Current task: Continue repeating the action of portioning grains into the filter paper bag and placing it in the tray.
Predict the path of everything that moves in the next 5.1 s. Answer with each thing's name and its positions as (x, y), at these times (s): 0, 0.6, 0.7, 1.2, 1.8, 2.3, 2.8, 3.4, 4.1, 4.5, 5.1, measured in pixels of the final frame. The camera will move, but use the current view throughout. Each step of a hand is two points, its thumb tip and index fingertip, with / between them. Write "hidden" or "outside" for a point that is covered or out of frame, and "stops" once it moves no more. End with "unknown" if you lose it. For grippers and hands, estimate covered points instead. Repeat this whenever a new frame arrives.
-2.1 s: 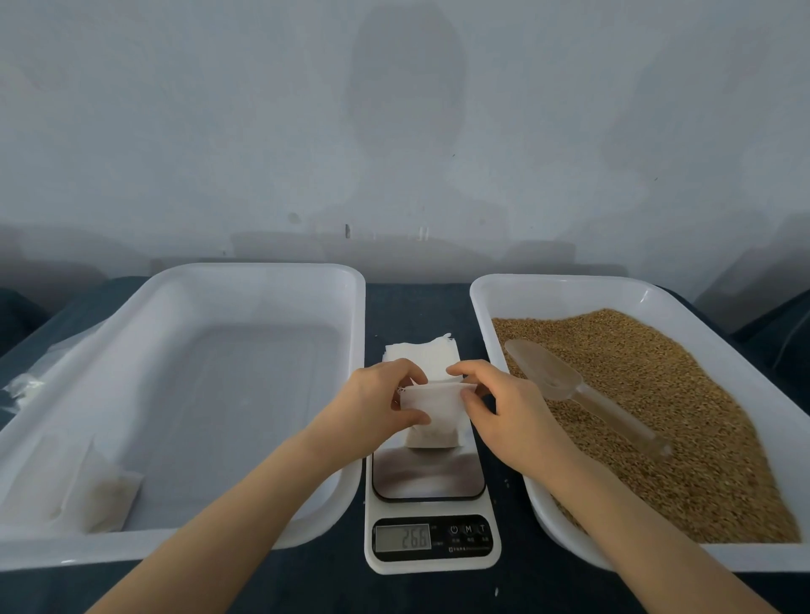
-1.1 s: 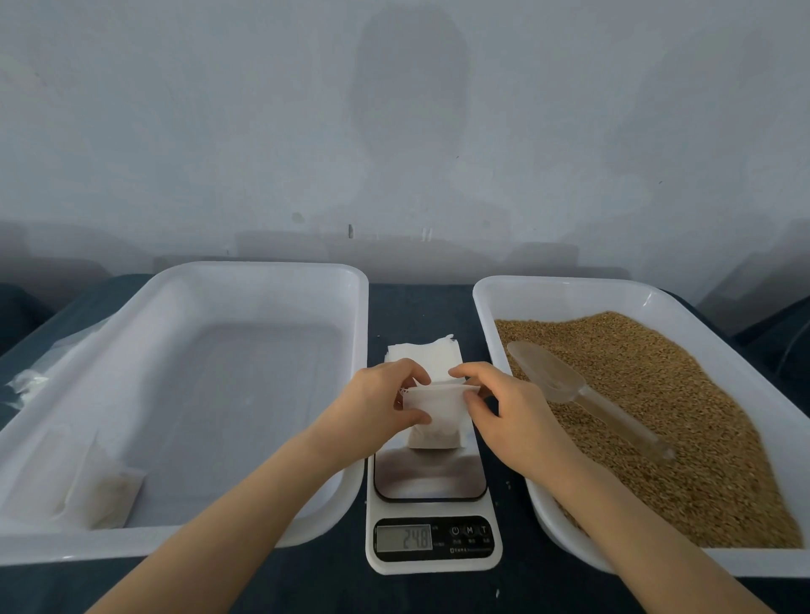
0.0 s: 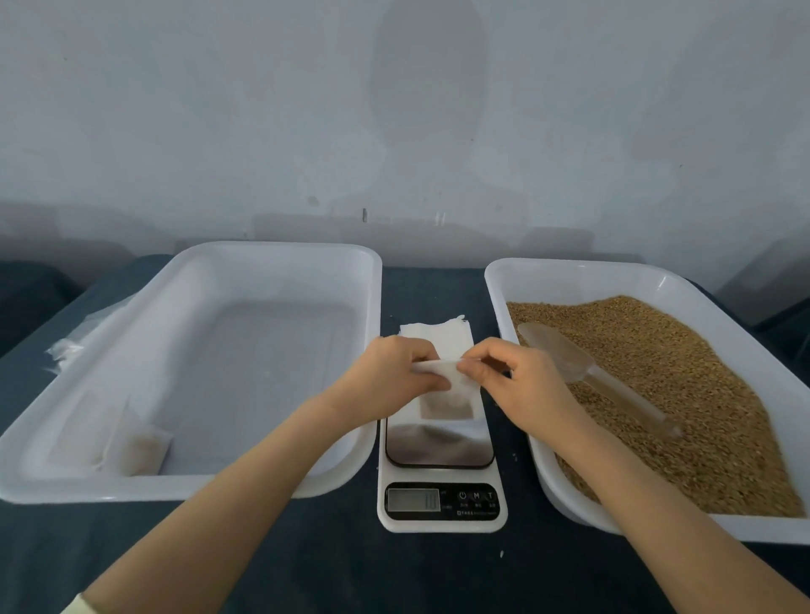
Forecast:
white filter paper bag: (444, 390) (191, 418) (161, 443) (148, 446) stops
white filter paper bag: hidden hidden hidden hidden hidden hidden (440, 341) (461, 344) (466, 347) (457, 361) (457, 355)
left hand: (447, 376)/(428, 379) (185, 396)/(169, 408) (150, 423)/(137, 422) (117, 433)/(110, 420) (437, 334)/(441, 325) (425, 341)/(429, 346) (429, 338)/(431, 342) (451, 340)/(463, 328) (457, 348)/(452, 359) (464, 356)/(465, 363) (452, 344)/(445, 357)
right hand: (460, 363)/(457, 367) (469, 356)/(450, 348) (470, 358)/(451, 349) (473, 358)/(454, 349) (481, 356)/(459, 347) (481, 355)/(458, 346) (480, 345)/(465, 331) (490, 327)/(489, 300) (483, 334)/(488, 321) (459, 352)/(454, 350) (475, 357)/(461, 357)

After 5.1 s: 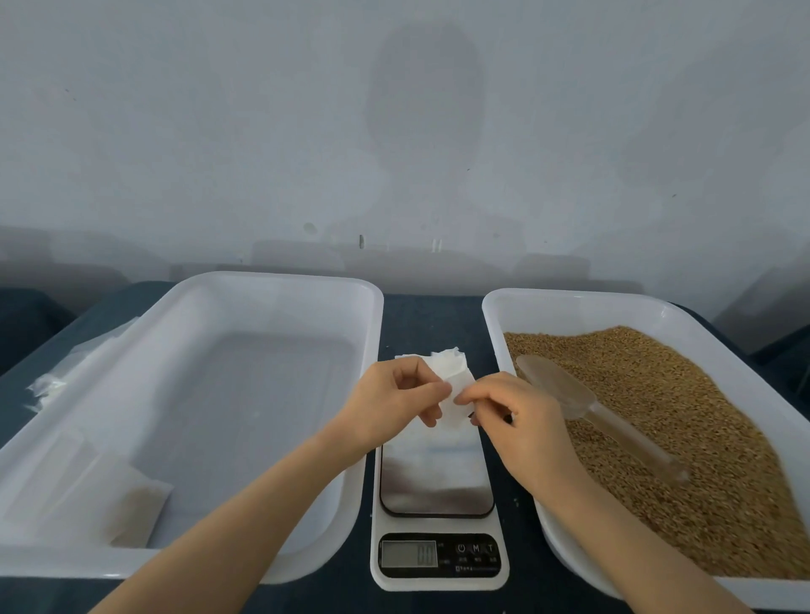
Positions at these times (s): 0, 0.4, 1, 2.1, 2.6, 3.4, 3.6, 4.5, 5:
white filter paper bag: (454, 398) (456, 390) (455, 377) (473, 409) (455, 413) (458, 421) stops
clear plastic scoop: (592, 409) (592, 409) (592, 409) (592, 409) (592, 409) (582, 405) (587, 408) (554, 397) (565, 385)
left hand: (449, 386)/(442, 399) (464, 411)/(466, 416) (403, 355)/(411, 360) (480, 455)/(485, 365) (458, 430)/(460, 385) (461, 447)/(472, 382) (457, 445)/(468, 385) (463, 448)/(461, 397) (462, 447)/(461, 396)
right hand: (473, 399)/(458, 399) (459, 403)/(457, 418) (475, 384)/(467, 378) (469, 403)/(471, 423) (480, 385)/(463, 402) (589, 401)/(596, 403) (589, 408)/(597, 417) (544, 409)/(557, 391) (544, 386)/(572, 382)

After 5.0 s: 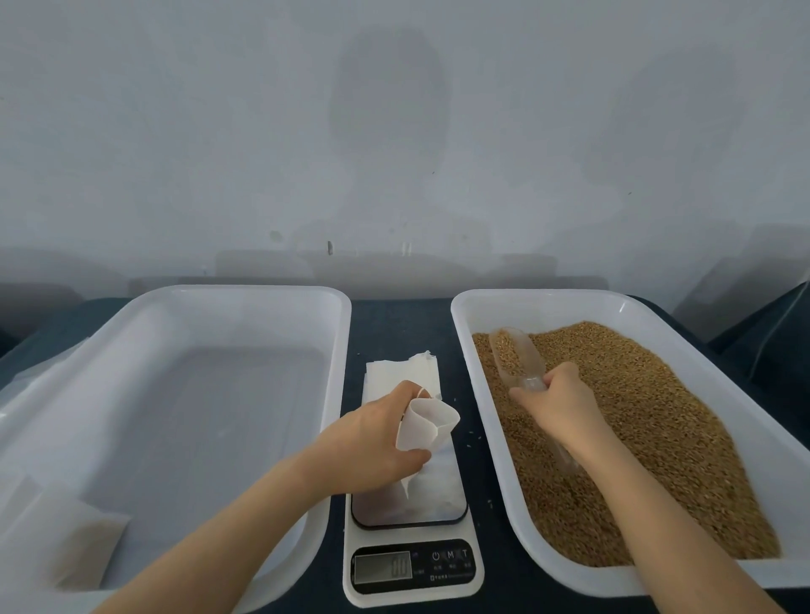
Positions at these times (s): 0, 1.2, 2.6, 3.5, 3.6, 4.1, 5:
white filter paper bag: (424, 430) (418, 424) (405, 447) (414, 439) stops
clear plastic scoop: (532, 384) (545, 393) (491, 365) (504, 321) (529, 288) (568, 361) (540, 384)
left hand: (433, 453)/(429, 402) (431, 441)/(421, 385) (445, 442)/(423, 395) (437, 442)/(415, 402) stops
right hand: (513, 386)/(540, 379) (550, 400)/(538, 371) (484, 350)/(477, 342) (545, 329)/(530, 316) (551, 304)/(561, 285) (560, 373)/(579, 361) (528, 386)/(543, 384)

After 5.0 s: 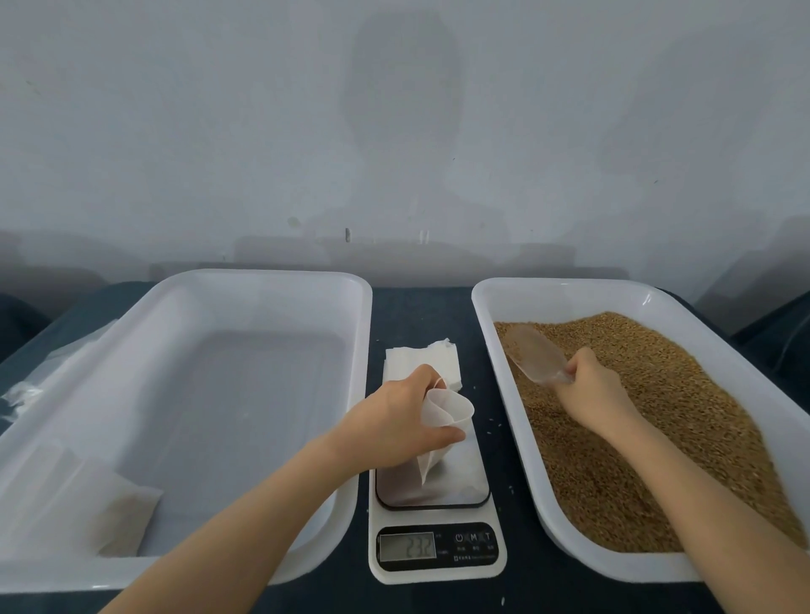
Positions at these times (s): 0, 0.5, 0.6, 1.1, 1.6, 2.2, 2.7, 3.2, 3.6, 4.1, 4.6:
white filter paper bag: (442, 424) (440, 424) (440, 423) (441, 424) (436, 427) (441, 425) (443, 424) (442, 423) (435, 431) (435, 426) (452, 396)
clear plastic scoop: (563, 373) (581, 360) (585, 355) (569, 369) (535, 359) (511, 354) (563, 292) (570, 394) (562, 407) stops
left hand: (464, 428)/(443, 391) (464, 427)/(442, 390) (463, 427)/(441, 389) (466, 429)/(445, 390) (468, 427)/(446, 389) (465, 425)/(441, 390) (466, 425)/(445, 387) (465, 422)/(444, 389) (461, 424)/(443, 388) (430, 407)/(446, 363) (423, 374)/(427, 383)
right hand: (550, 375)/(565, 374) (559, 370)/(579, 365) (570, 369)/(585, 358) (571, 383)/(558, 355) (531, 361)/(519, 335) (565, 341)/(538, 337) (579, 307)/(584, 274) (577, 393)/(588, 388) (431, 414)/(430, 397) (444, 400)/(442, 400) (471, 371)/(463, 364)

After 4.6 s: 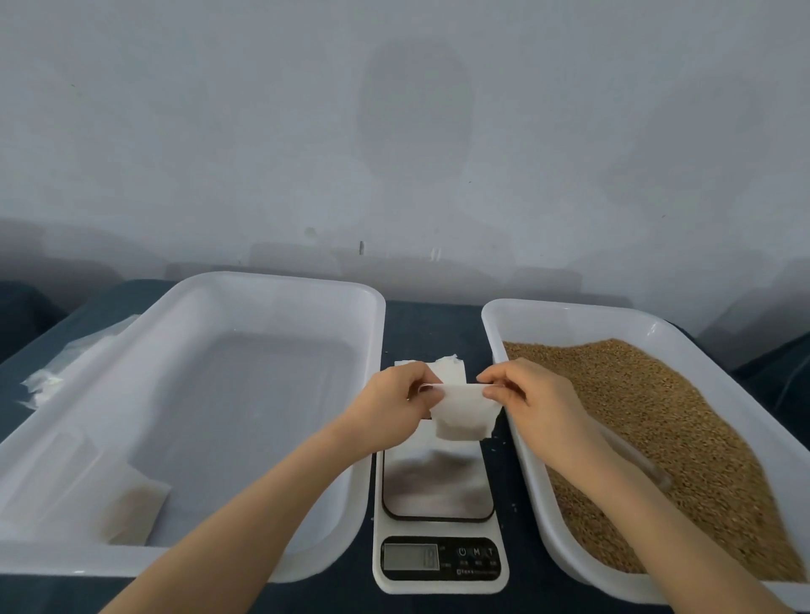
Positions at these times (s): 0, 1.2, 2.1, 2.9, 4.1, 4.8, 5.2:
white filter paper bag: (463, 410) (449, 431) (449, 431) (452, 437) (142, 471) (144, 515) (146, 505)
left hand: (435, 387)/(440, 396) (434, 400)/(448, 392) (440, 399)/(449, 387) (458, 437)/(439, 423) (161, 421)/(116, 454) (157, 450)/(128, 442) (427, 377)/(426, 378)
right hand: (483, 387)/(475, 380) (460, 418)/(456, 404) (461, 418)/(458, 405) (463, 421)/(459, 418) (470, 407)/(462, 408) (473, 405)/(463, 407) (479, 400)/(468, 407)

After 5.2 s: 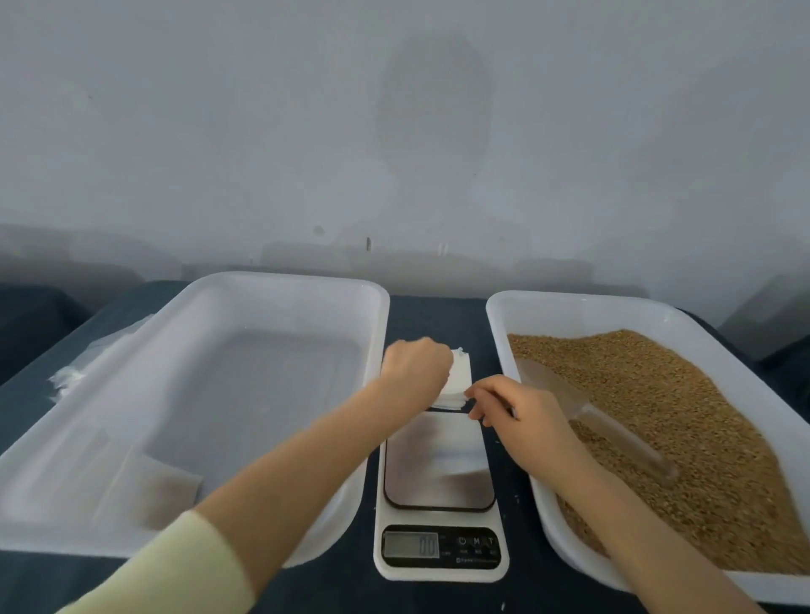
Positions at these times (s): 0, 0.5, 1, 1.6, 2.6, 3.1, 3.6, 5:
white filter paper bag: hidden hidden (438, 366) (466, 403) (450, 392) (458, 390) (467, 385) (459, 409)
left hand: (428, 369)/(427, 370) (427, 373)/(430, 376) (429, 355)/(442, 348) (445, 367)/(456, 382) (466, 414)/(464, 413) (462, 401)/(454, 406) (468, 397)/(445, 357) (484, 431)/(470, 382)
right hand: (476, 391)/(466, 398) (470, 387)/(462, 398) (474, 377)/(466, 369) (485, 374)/(475, 391) (459, 395)/(448, 389) (472, 394)/(474, 392) (487, 393)/(472, 398) (467, 392)/(458, 406)

